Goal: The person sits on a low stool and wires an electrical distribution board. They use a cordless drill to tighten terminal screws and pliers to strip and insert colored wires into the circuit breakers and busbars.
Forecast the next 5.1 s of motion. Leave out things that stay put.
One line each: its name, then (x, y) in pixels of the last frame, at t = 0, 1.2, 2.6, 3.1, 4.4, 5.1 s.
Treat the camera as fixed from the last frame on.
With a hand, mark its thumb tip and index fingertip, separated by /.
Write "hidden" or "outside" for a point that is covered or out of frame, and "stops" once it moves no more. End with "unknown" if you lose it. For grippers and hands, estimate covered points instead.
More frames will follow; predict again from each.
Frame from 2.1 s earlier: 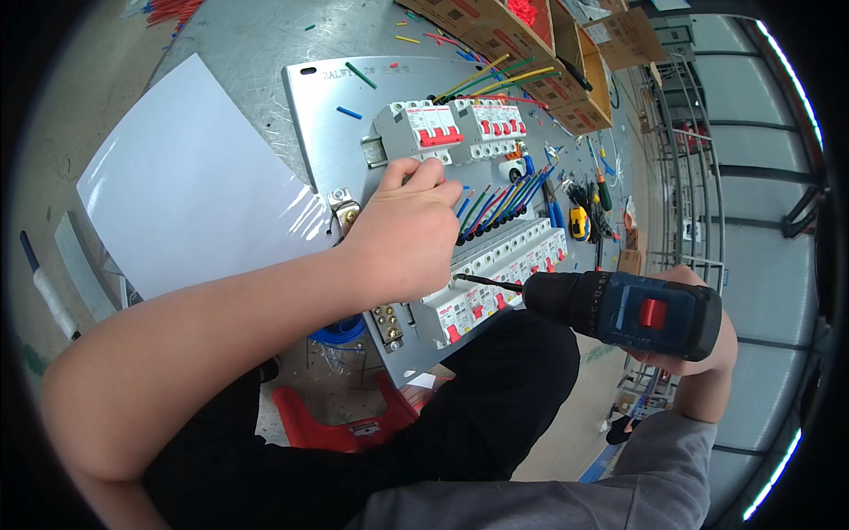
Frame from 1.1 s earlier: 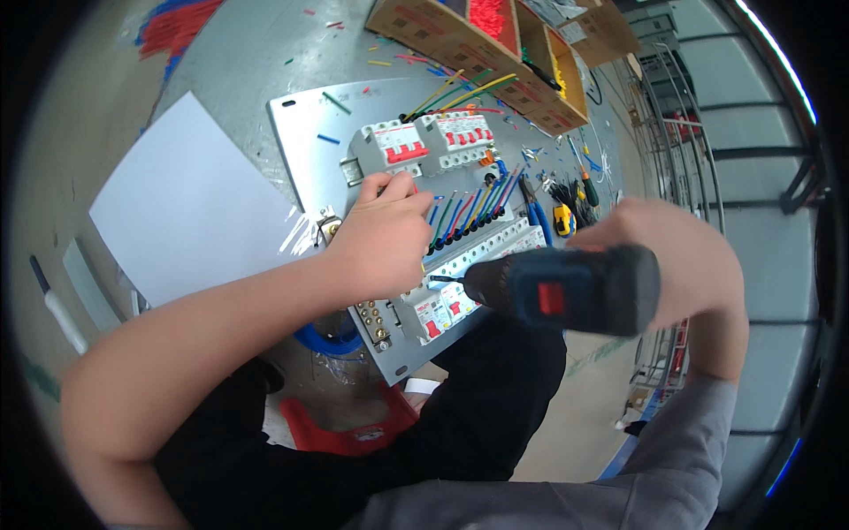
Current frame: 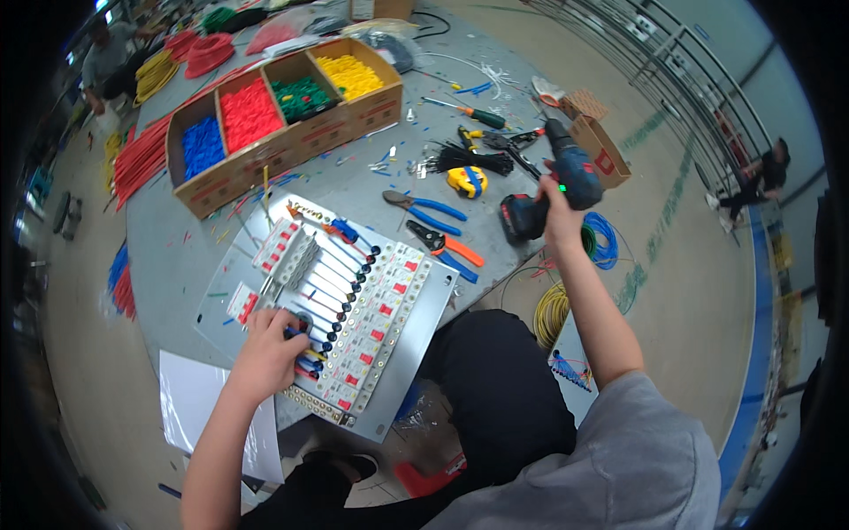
short blue wire: (318, 327) hidden hidden hidden (319, 326) (337, 325)
left hand: (294, 355)/(302, 349) (305, 419)/(296, 418) (323, 334)/(317, 335) (318, 330)/(313, 325) (297, 336)/(296, 325) (315, 332)/(318, 328)
right hand: (543, 177)/(545, 162) (525, 263)/(522, 258) (291, 318)/(296, 310) (329, 345)/(339, 331) (319, 328)/(337, 325) (339, 330)/(348, 325)

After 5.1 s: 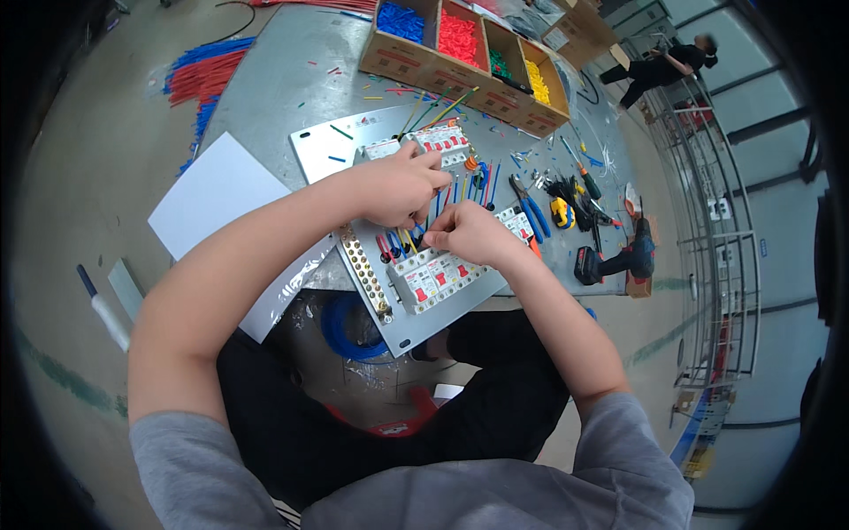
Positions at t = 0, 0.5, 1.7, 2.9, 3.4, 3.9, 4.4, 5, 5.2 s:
left hand: (403, 227)/(409, 226) (407, 218)/(407, 218) (420, 223)/(422, 225) (402, 225)/(403, 218) (405, 218)/(411, 222) stops
right hand: (426, 240)/(430, 242) (427, 223)/(427, 232) (441, 237)/(438, 242) (428, 244)/(430, 251) (430, 232)/(431, 242) (427, 219)/(432, 235) (412, 212)/(415, 221) (423, 236)/(416, 239) (420, 236)/(412, 236)

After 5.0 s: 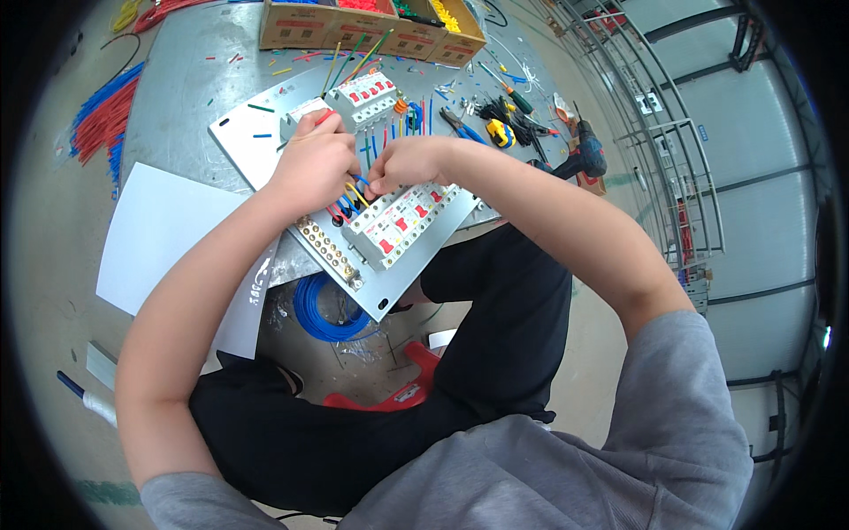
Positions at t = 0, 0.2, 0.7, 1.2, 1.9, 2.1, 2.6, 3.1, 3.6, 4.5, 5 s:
left hand: (341, 177)/(349, 175) (342, 177)/(351, 175) (338, 179)/(344, 176) (342, 181)/(345, 177) (345, 179)/(344, 176) (349, 181)/(350, 177) (347, 175)/(349, 181) (343, 176)/(345, 180) (346, 175)/(345, 176) (344, 166)/(345, 165) (345, 207)/(353, 201)
right hand: (370, 193)/(363, 199) (367, 194)/(359, 196) (357, 193)/(357, 191) (361, 191)/(365, 192) (365, 191)/(365, 194) (367, 191)/(367, 195) (350, 181)/(367, 195) (346, 182)/(369, 194) (347, 183)/(377, 195) (499, 169)/(495, 182) (568, 168)/(577, 160)

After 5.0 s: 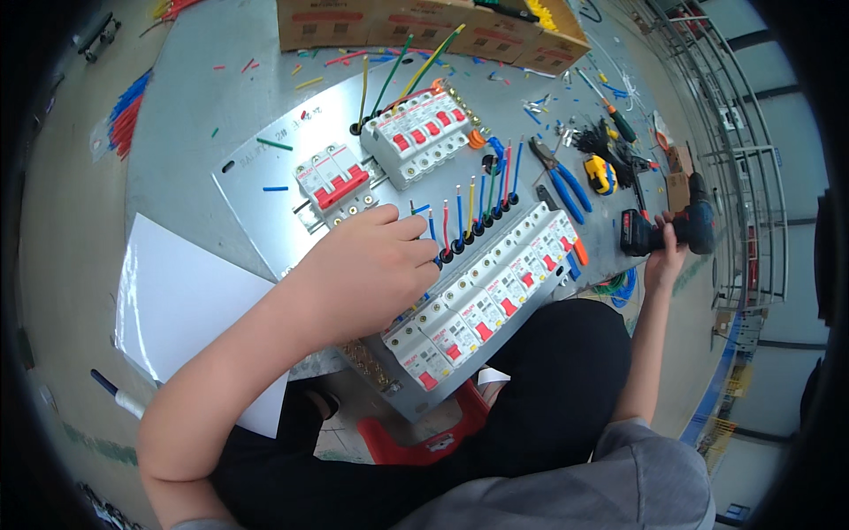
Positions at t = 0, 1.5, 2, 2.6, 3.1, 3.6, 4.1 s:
blue and black cordless drill: (677, 228) (602, 329) (585, 344) (738, 226) (686, 225) stops
left hand: (391, 289)/(402, 285) (427, 279)/(422, 265) (425, 276)/(422, 269) (351, 236)/(366, 223) (378, 265)/(390, 254) (368, 216)/(388, 197) (369, 218)/(366, 141)
right hand: (671, 226)/(681, 214) (635, 370)/(627, 329) (647, 344)/(620, 284) (722, 202)/(714, 180) (671, 209)/(673, 200) (617, 265)/(614, 262) (406, 214)/(412, 200)

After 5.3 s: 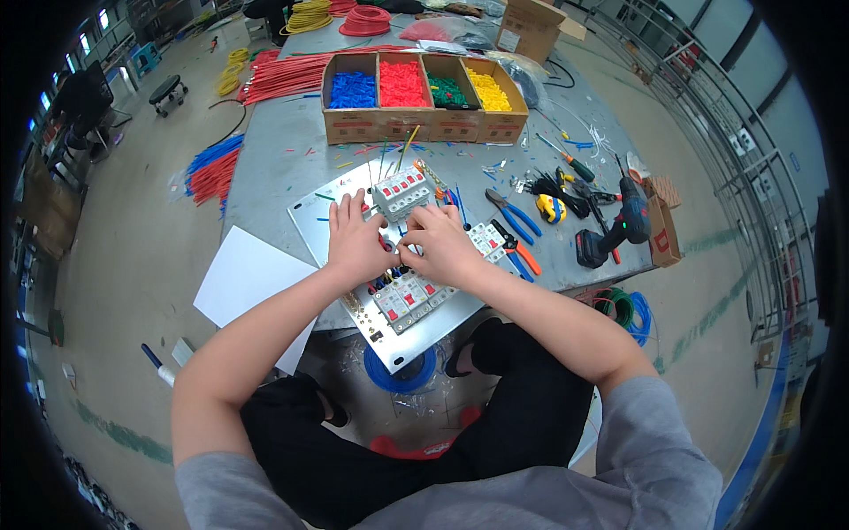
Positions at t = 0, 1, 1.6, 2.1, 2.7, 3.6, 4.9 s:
left hand: (394, 256)/(383, 228) (398, 256)/(395, 250) (398, 252)/(402, 247) (398, 249)/(403, 244) (398, 248)/(400, 244) (392, 241)/(397, 240) (387, 250)/(392, 252)
right hand: (403, 252)/(406, 249) (420, 270)/(414, 270) (412, 254)/(417, 262) (413, 255)/(416, 259) (413, 244)/(412, 250) (412, 253)/(416, 253) (409, 262)/(417, 271)

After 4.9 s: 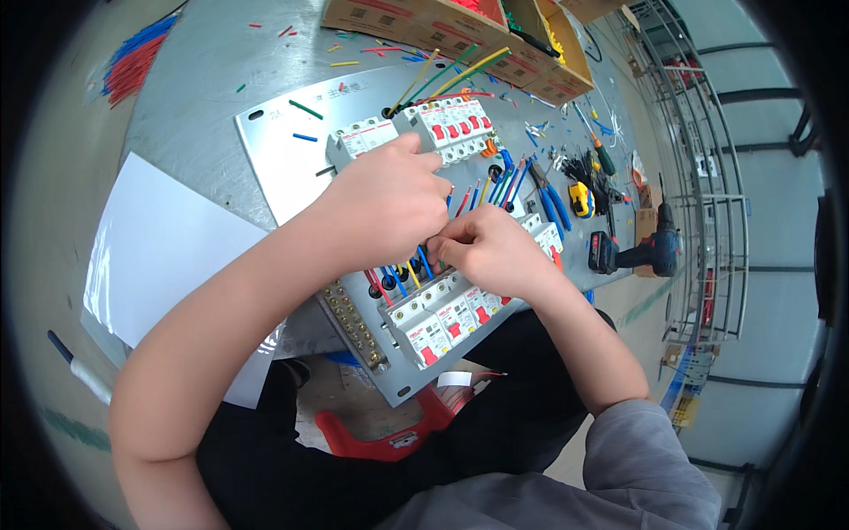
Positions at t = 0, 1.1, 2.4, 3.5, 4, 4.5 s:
blue and black cordless drill: (645, 252) (645, 252) (636, 313) (552, 326) (688, 230) (635, 245)
left hand: (401, 223)/(408, 227) (402, 253)/(420, 254) (430, 259)/(431, 267) (421, 266)/(422, 261) (377, 188)/(408, 179) (396, 232)/(408, 223)
right hand: (432, 248)/(436, 258) (603, 283)/(598, 299) (649, 351)/(644, 293) (616, 322)/(616, 271) (685, 218)/(680, 194) (635, 231)/(634, 223)

